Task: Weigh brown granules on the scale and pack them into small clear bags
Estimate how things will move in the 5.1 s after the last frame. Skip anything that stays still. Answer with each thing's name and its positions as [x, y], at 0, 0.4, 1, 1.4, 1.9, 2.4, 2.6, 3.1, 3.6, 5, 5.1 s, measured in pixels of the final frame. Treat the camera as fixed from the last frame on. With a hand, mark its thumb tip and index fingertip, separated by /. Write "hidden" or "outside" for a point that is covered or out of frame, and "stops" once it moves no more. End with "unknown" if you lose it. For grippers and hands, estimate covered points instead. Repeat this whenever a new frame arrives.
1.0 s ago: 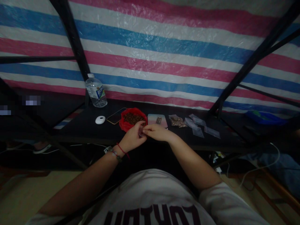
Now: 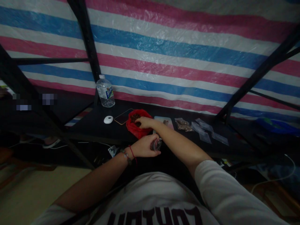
small clear zip bag: [156, 144] [154, 143] [156, 146] [155, 146] [155, 144] [149, 135] [152, 137] [155, 139] [151, 134] [159, 147] [159, 147]
left hand: [159, 153]/[158, 145] [158, 151]/[155, 145] [158, 155]/[157, 149] [158, 154]/[157, 148] [158, 152]/[156, 147] [155, 140]/[152, 135] [155, 142]/[153, 137] [158, 145]/[156, 138] [158, 140]/[155, 134] [161, 155]/[162, 150] [161, 155]/[162, 149]
right hand: [140, 127]/[134, 124] [141, 124]/[137, 124] [153, 116]/[150, 115] [167, 117]/[163, 115] [167, 119]/[164, 118] [163, 125]/[155, 124] [155, 139]/[151, 142] [160, 142]/[158, 134] [165, 125]/[167, 117] [143, 124]/[140, 125] [144, 123]/[140, 124]

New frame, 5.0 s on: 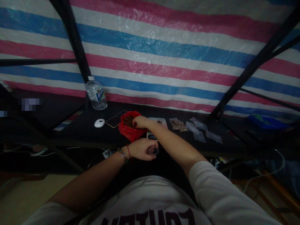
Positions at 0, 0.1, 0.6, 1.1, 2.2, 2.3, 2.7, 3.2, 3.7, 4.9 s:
small clear measuring cup: [159, 122] [159, 122] [159, 122] [159, 122] [159, 122] [159, 122] [159, 122] [160, 123] [162, 120] [154, 133]
small clear zip bag: [152, 149] [153, 149] [152, 150] [152, 150] [152, 152] [152, 154] [153, 155] [153, 155] [153, 147] [148, 136]
left hand: [155, 158]/[156, 152] [155, 158]/[155, 152] [155, 158]/[156, 153] [155, 158]/[156, 153] [154, 161]/[156, 155] [154, 163]/[157, 156] [155, 163]/[157, 158] [155, 164]/[157, 158] [156, 155]/[156, 149] [155, 141]/[154, 134]
right hand: [137, 127]/[133, 127] [138, 125]/[134, 126] [140, 123]/[137, 123] [160, 120]/[158, 119] [162, 117]/[160, 117] [163, 118]/[161, 118] [161, 124]/[162, 116] [160, 125]/[161, 117] [160, 122]/[162, 118] [156, 136]/[152, 127]

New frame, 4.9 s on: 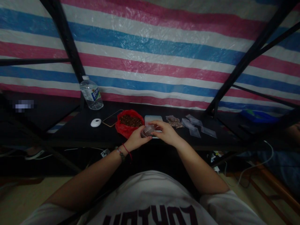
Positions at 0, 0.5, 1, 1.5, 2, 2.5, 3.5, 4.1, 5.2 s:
small clear measuring cup: [150, 129] [152, 129] [156, 121] stops
small clear zip bag: [144, 133] [143, 132] [141, 142] [144, 144] [150, 135] [150, 130] [151, 128] [150, 128] [149, 133]
left hand: [152, 137]/[150, 131] [151, 135]/[148, 131] [148, 135]/[150, 131] [147, 138]/[154, 137] [153, 137]/[153, 135] [152, 135]/[152, 130] [152, 135]/[152, 132] [152, 133]/[151, 128] [148, 129]/[147, 128]
right hand: [152, 133]/[148, 124] [155, 135]/[148, 125] [155, 123]/[156, 114] [151, 136]/[150, 137] [154, 130]/[152, 124] [156, 126]/[157, 127] [152, 132]/[151, 128] [153, 130]/[153, 126] [152, 129]/[153, 129]

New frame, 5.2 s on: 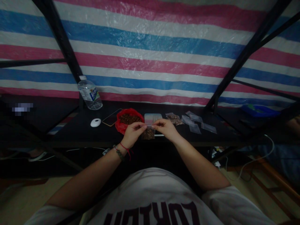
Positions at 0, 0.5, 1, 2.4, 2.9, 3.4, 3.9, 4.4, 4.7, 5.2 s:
small clear measuring cup: [155, 118] [155, 118] [155, 118] [155, 118] [155, 118] [155, 118] [155, 118] [153, 117] [138, 117] [133, 121]
small clear zip bag: [149, 131] [149, 129] [150, 131] [150, 133] [149, 125] [172, 113] [169, 117] stops
left hand: [147, 127]/[147, 126] [145, 125]/[144, 125] [147, 128]/[146, 127] [147, 129]/[146, 130] [140, 122]/[139, 122] [133, 119]/[135, 118] [131, 125]/[132, 123] [131, 123]/[125, 123] [126, 135]/[120, 134] [130, 133]/[126, 128]
right hand: [151, 127]/[153, 127] [153, 125]/[155, 126] [152, 126]/[153, 127] [151, 128]/[153, 129] [150, 131]/[150, 120] [173, 112]/[175, 114] [173, 115]/[173, 114] [153, 120]/[151, 114] [140, 120]/[137, 119] [138, 124]/[134, 124]

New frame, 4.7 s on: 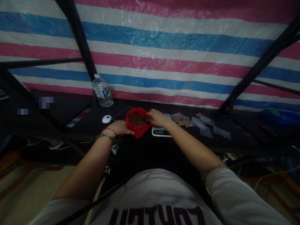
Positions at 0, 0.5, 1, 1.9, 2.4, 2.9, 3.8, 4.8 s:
small clear measuring cup: [148, 117] [143, 121] [141, 121] [142, 119] [144, 119] [143, 118] [144, 116] [154, 114]
left hand: [134, 133]/[129, 132] [138, 131]/[135, 126] [137, 127]/[135, 125] [135, 124]/[136, 122] [134, 131]/[133, 132] [139, 126]/[139, 123] [136, 125]/[137, 125] [139, 126]/[133, 131]
right hand: [149, 119]/[146, 118] [146, 123]/[142, 123] [142, 125]/[137, 123] [143, 124]/[138, 120] [147, 123]/[142, 120] [143, 125]/[140, 123] [143, 122]/[140, 117] [153, 118]/[151, 109]

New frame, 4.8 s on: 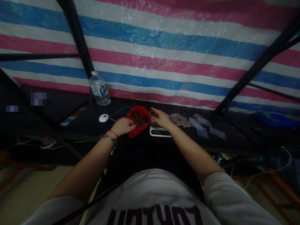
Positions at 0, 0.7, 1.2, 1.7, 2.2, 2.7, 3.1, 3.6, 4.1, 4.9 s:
small clear measuring cup: [153, 114] [165, 119] stops
small clear zip bag: [202, 133] [202, 133] [202, 133] [204, 131] [204, 127] [161, 127] [158, 121] [155, 131] [155, 131] [153, 133]
left hand: [137, 125]/[131, 131] [136, 120]/[132, 127] [142, 125]/[140, 127] [143, 126]/[142, 128] [143, 125]/[143, 126] [154, 131]/[155, 129] [151, 125]/[148, 129] [156, 131]/[151, 135] [153, 133]/[153, 136] [155, 135]/[154, 134]
right hand: [151, 118]/[150, 108] [173, 118]/[174, 111] [198, 124]/[200, 122] [197, 127]/[200, 127] [205, 127]/[204, 129] [162, 124]/[161, 128] [162, 121]/[162, 120] [151, 136]/[152, 133] [156, 134]/[156, 137] [155, 135]/[151, 133]

